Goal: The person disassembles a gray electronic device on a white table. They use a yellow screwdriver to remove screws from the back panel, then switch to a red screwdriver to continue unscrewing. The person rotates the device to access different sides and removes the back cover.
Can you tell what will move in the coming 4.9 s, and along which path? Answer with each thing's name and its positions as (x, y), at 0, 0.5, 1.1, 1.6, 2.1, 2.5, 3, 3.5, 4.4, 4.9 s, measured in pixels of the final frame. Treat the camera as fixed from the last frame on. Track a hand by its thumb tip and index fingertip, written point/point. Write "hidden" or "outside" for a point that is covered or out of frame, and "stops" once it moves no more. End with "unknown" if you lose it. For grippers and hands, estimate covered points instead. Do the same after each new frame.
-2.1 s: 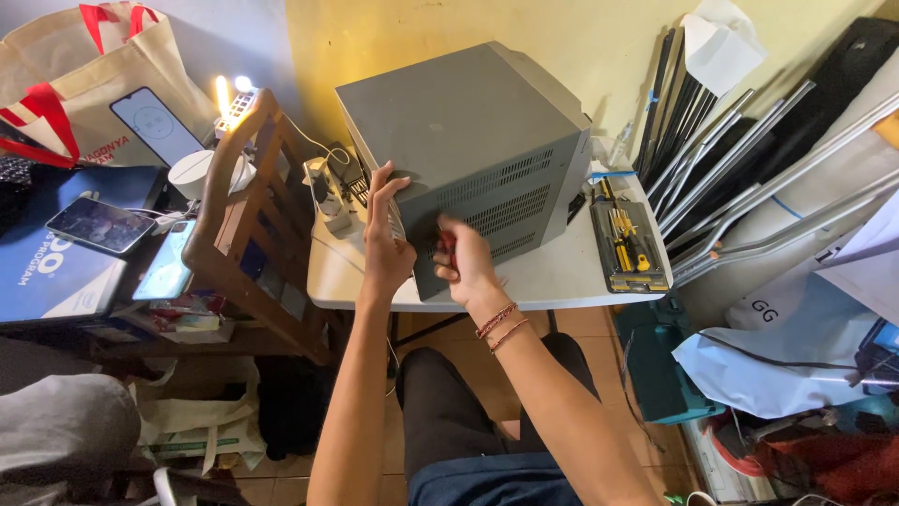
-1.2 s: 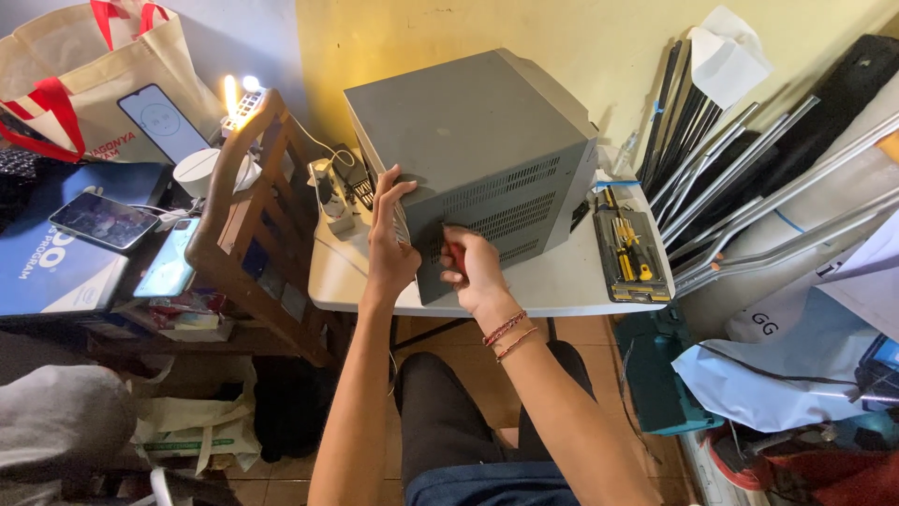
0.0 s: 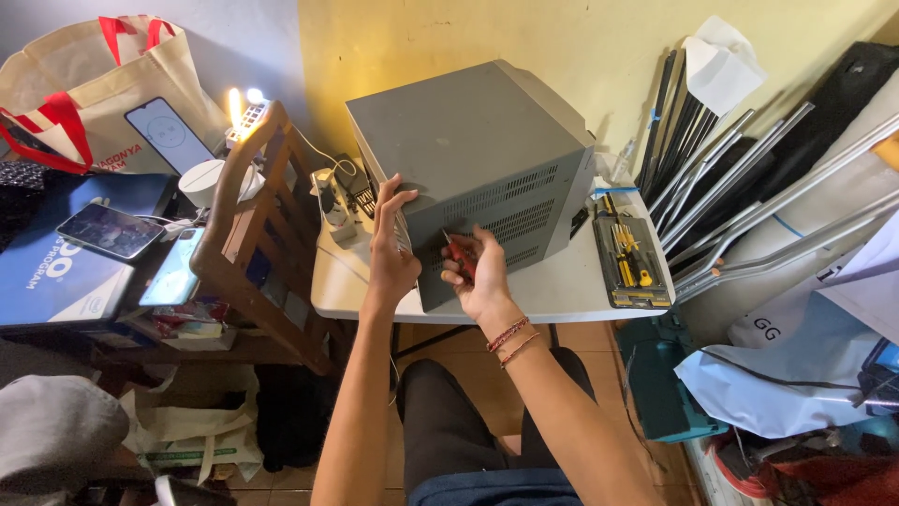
right hand: (470, 229)/(453, 238) (452, 231)/(449, 241) (465, 233)/(448, 241) (452, 227)/(447, 239) (440, 232)/(442, 240) (441, 233)/(446, 244) (443, 235)/(441, 241) (459, 240)/(446, 246) (448, 250)/(446, 251) (450, 247)/(446, 250)

